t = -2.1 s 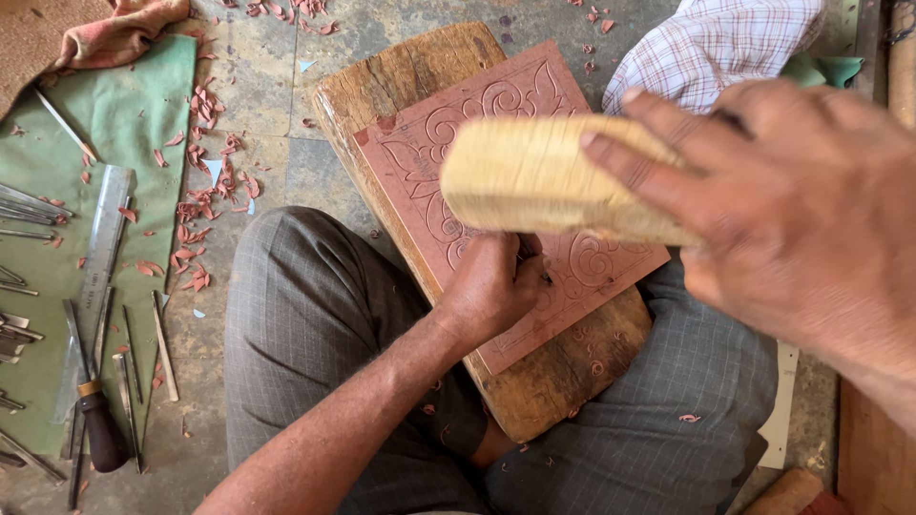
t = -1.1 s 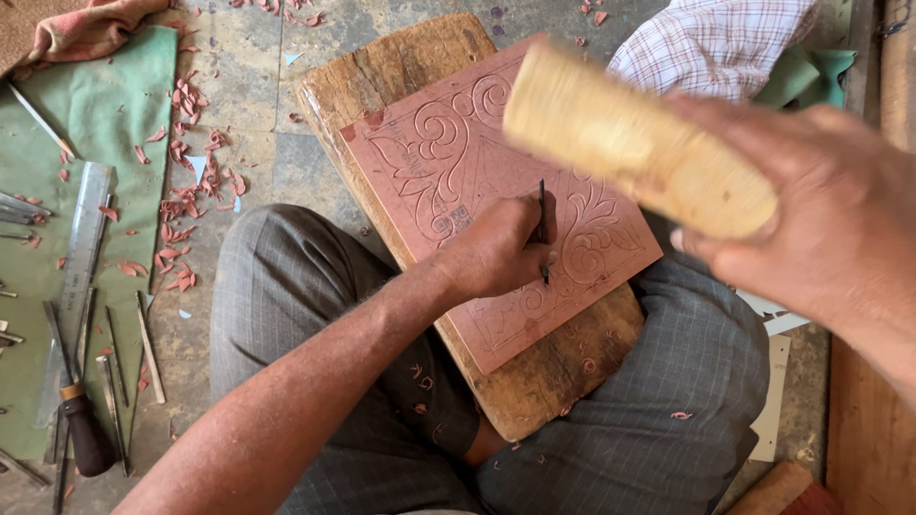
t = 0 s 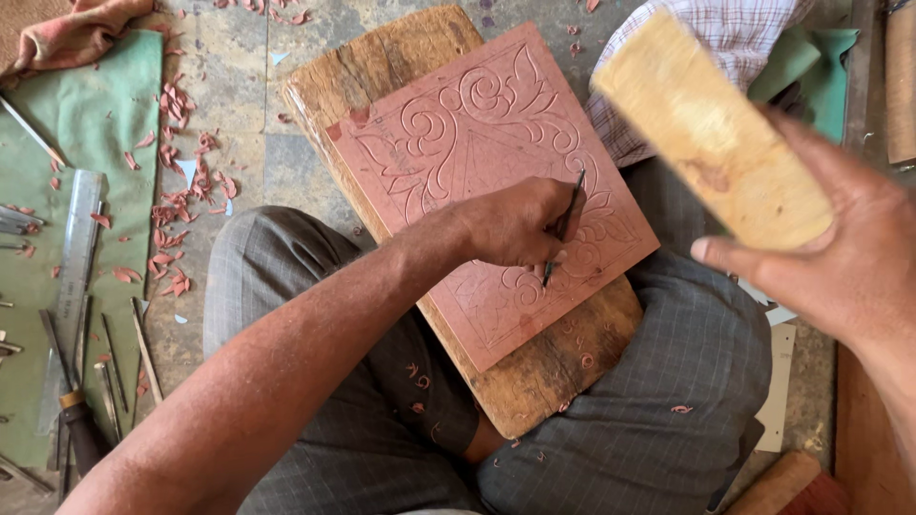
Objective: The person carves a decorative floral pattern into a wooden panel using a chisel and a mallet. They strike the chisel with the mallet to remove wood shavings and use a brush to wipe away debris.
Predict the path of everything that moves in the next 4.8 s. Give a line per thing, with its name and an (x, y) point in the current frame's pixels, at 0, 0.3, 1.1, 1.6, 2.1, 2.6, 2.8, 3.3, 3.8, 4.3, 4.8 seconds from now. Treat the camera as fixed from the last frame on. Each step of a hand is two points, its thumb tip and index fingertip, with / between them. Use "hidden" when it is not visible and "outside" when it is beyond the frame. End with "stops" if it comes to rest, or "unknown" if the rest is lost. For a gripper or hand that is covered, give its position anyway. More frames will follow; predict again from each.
wooden block mallet: (713, 132) (708, 197) (772, 190) (769, 228) (758, 275) (742, 316) (733, 333) (732, 332) (737, 320) (733, 338) (730, 348)
thin metal chisel: (564, 229) (569, 235) (585, 240) (594, 245) (599, 256) (603, 267) (589, 262) (566, 330) (544, 397) (563, 418) (511, 225)
left hand: (560, 254)/(556, 239) (562, 254)/(564, 243) (581, 267)/(574, 251) (577, 272)/(581, 258) (576, 272)/(586, 267) (574, 277)/(589, 278) (565, 265)/(571, 266) (467, 335)/(483, 301) (509, 416)/(500, 399) (551, 428)/(542, 412) (523, 248)/(515, 233)
right hand: (704, 260)/(737, 132) (725, 290)/(734, 175) (725, 305)/(780, 213) (724, 325)/(784, 242) (708, 360)/(777, 286) (691, 386)/(759, 314) (686, 404)/(734, 347) (699, 386)/(727, 341) (690, 370)/(717, 336) (693, 408)/(714, 360) (694, 407)/(721, 359)

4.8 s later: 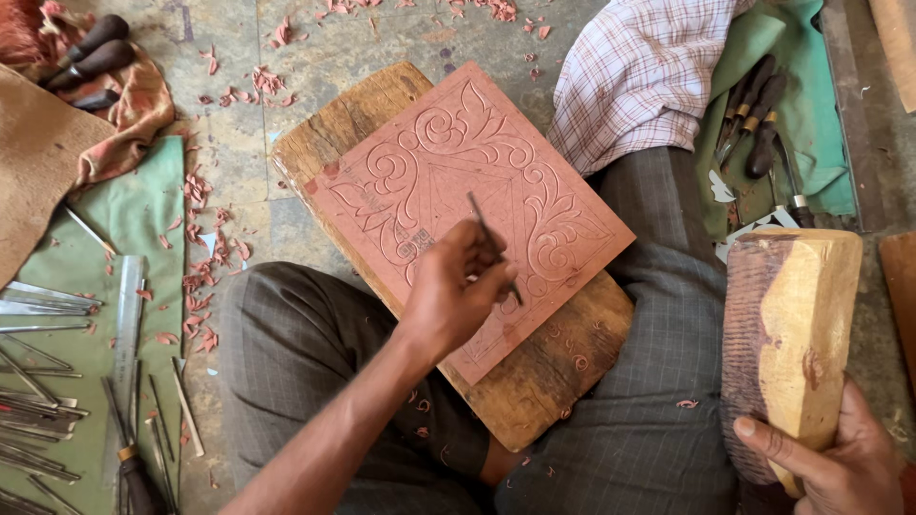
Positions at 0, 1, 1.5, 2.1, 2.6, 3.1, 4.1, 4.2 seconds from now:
wooden block mallet: (787, 351) hidden hidden (588, 261) (747, 349) (741, 354) (627, 195) (632, 195)
thin metal chisel: (495, 249) hidden hidden (282, 290) (504, 252) (528, 258) (545, 258) (545, 256)
left hand: (510, 269)/(501, 256) (372, 288)/(356, 272) (298, 346)/(277, 329) (304, 306)/(280, 286) (517, 274)/(505, 261) (536, 281)/(530, 263) (544, 285)/(542, 270) (544, 284)/(542, 271)

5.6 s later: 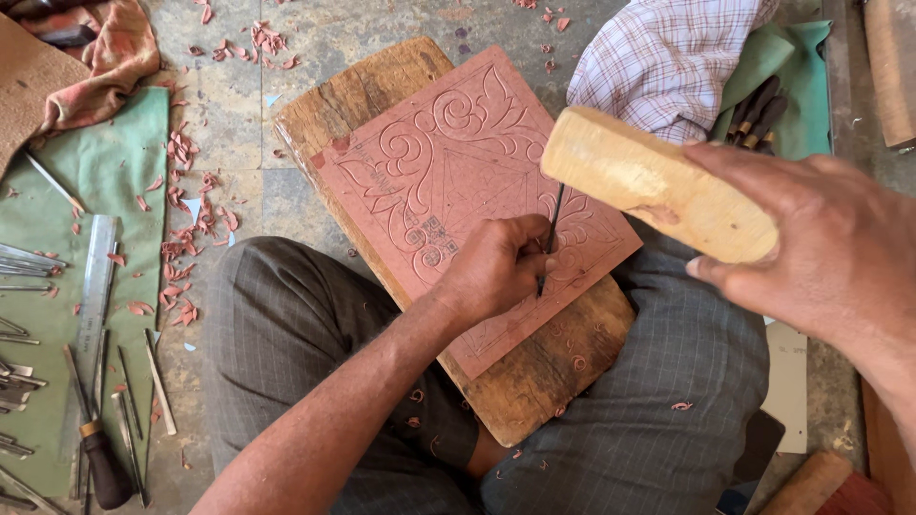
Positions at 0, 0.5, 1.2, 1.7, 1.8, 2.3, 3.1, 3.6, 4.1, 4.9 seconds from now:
wooden block mallet: (660, 186) (674, 192) (718, 193) (711, 224) (747, 188) (753, 227) (748, 279) (727, 301) (722, 319) (739, 338)
thin metal chisel: (551, 239) (559, 243) (571, 245) (574, 251) (576, 250) (586, 256) (590, 271) (587, 274) (591, 279) (600, 292)
left hand: (556, 262)/(542, 256) (558, 265)/(551, 254) (563, 270)/(554, 260) (566, 274)/(559, 266) (566, 276)/(559, 267) (569, 283)/(567, 270) (573, 294)/(578, 282) (572, 296)/(577, 285) (570, 299)/(570, 287) (572, 307)/(570, 299)
right hand: (701, 273)/(706, 159) (716, 292)/(718, 177) (719, 291)/(754, 176) (713, 310)/(753, 200) (716, 299)/(768, 197) (720, 324)/(788, 225) (716, 360)/(789, 286) (695, 377)/(773, 300) (688, 388)/(768, 319) (662, 412)/(751, 338)

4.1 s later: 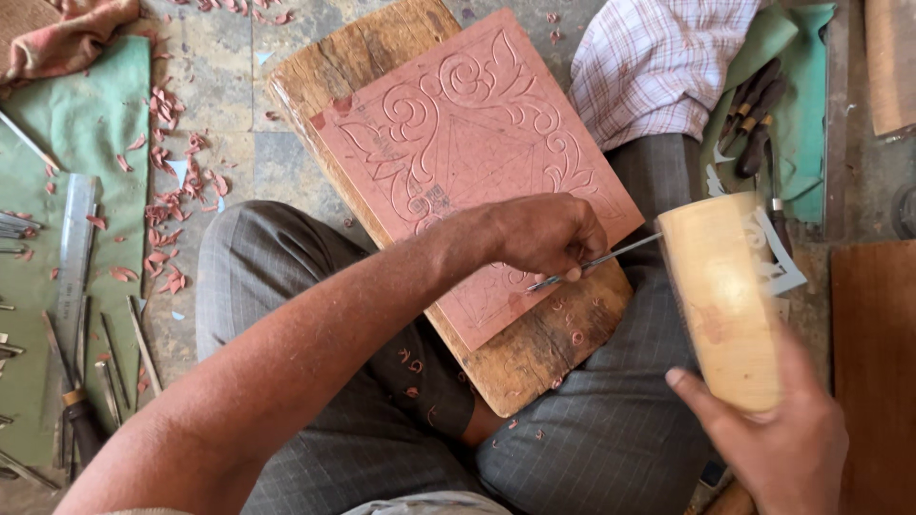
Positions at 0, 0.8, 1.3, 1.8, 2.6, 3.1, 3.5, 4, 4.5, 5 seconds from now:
wooden block mallet: (724, 303) (740, 322) (759, 335) (743, 339) (731, 364) (720, 372) (726, 385) (751, 391) (743, 386) (760, 369)
thin metal chisel: (594, 262) (603, 275) (606, 276) (605, 278) (600, 289) (593, 297) (572, 313) (537, 340) (531, 197) (588, 243)
left hand: (573, 282)/(573, 270) (574, 290)/(573, 281) (579, 291)/(574, 286) (581, 290)/(579, 288) (573, 295)/(574, 297) (569, 298)/(568, 302) (564, 187)/(553, 184) (533, 372)/(517, 376) (532, 225)/(523, 213) (558, 248)/(568, 247)
right hand: (688, 369)/(769, 305) (662, 393)/(752, 322) (660, 391)/(738, 338) (655, 396)/(726, 348) (633, 413)/(710, 362) (629, 422)/(706, 366) (685, 425)/(722, 378) (770, 441)/(728, 378) (798, 453)/(728, 368) (702, 429)/(746, 377)

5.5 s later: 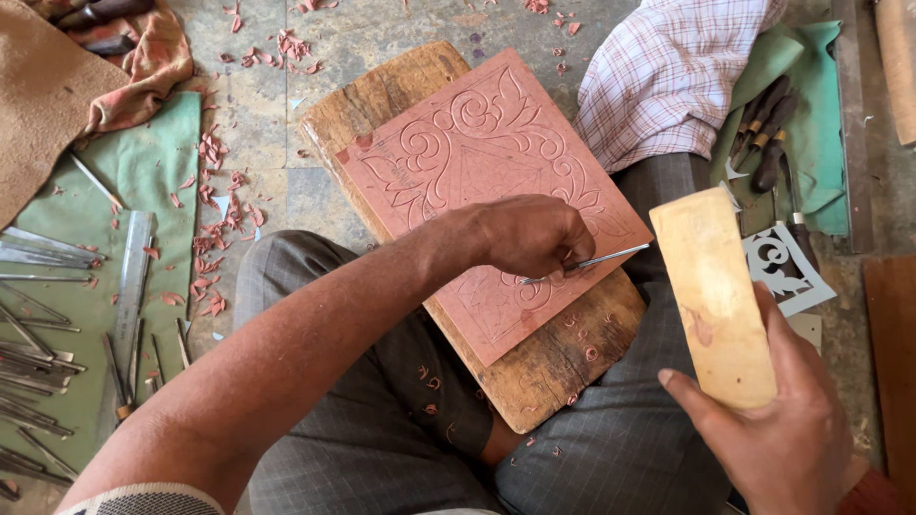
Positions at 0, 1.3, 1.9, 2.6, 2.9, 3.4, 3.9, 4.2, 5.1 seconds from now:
wooden block mallet: (713, 298) (703, 240) (693, 196) (672, 179) (653, 184) (658, 156) (638, 128) (615, 122) (564, 134)
thin metal chisel: (585, 263) (575, 238) (561, 227) (549, 224) (543, 223) (536, 220) (524, 223) (517, 223) (507, 239)
left hand: (557, 276)/(553, 270) (550, 264)/(550, 254) (530, 253)/(538, 248) (526, 252)/(529, 246) (528, 252)/(522, 253) (527, 257)/(517, 253) (507, 256)/(512, 258) (511, 257)/(510, 255) (503, 264)/(506, 259)
right hand: (672, 371)/(755, 291) (688, 321)/(748, 231) (682, 294)/(740, 186) (686, 280)/(723, 164) (683, 271)/(710, 155) (682, 259)/(692, 139) (658, 244)/(679, 119) (651, 238)/(654, 113) (629, 213)/(598, 118)

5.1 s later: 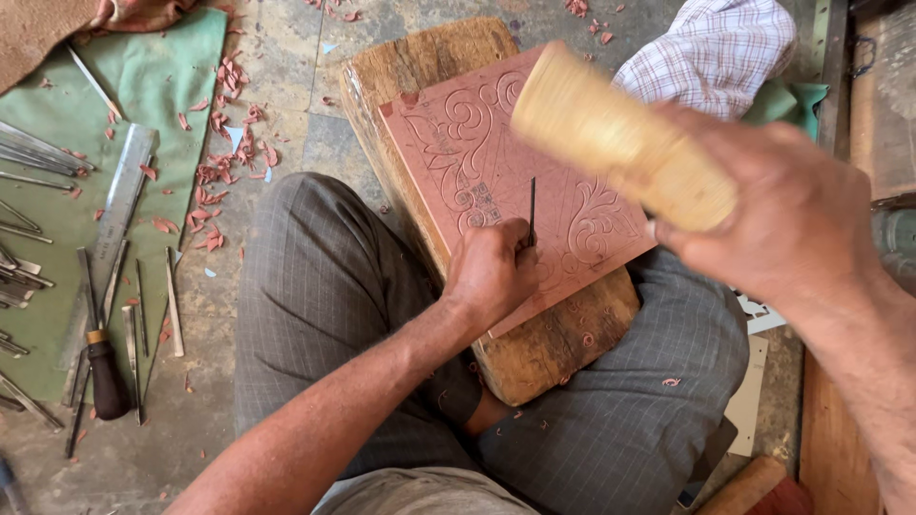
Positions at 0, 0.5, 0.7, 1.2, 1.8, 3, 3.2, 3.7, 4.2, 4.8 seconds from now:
wooden block mallet: (624, 137) (614, 133) (588, 173) (574, 181) (556, 200) (531, 237) (566, 228) (716, 326) (714, 373) (737, 306)
thin metal chisel: (532, 229) (526, 232) (523, 242) (521, 252) (512, 261) hidden hidden (552, 296) (605, 262) (613, 280)
left hand: (525, 252)/(527, 249) (529, 252)/(523, 249) (529, 256)/(523, 259) (532, 262)/(520, 269) (522, 268)/(520, 281) (527, 275)/(522, 252) (522, 257)/(516, 236) (555, 311)/(552, 300) (581, 267)/(603, 261) (581, 295)/(584, 284)
right hand: (666, 222)/(663, 129) (658, 221)/(658, 119) (668, 228)/(631, 143) (661, 224)/(606, 158) (644, 235)/(590, 180) (589, 248)/(555, 207) (652, 272)/(615, 217) (695, 388)/(755, 314) (685, 425)/(703, 383) (674, 376)/(752, 315)

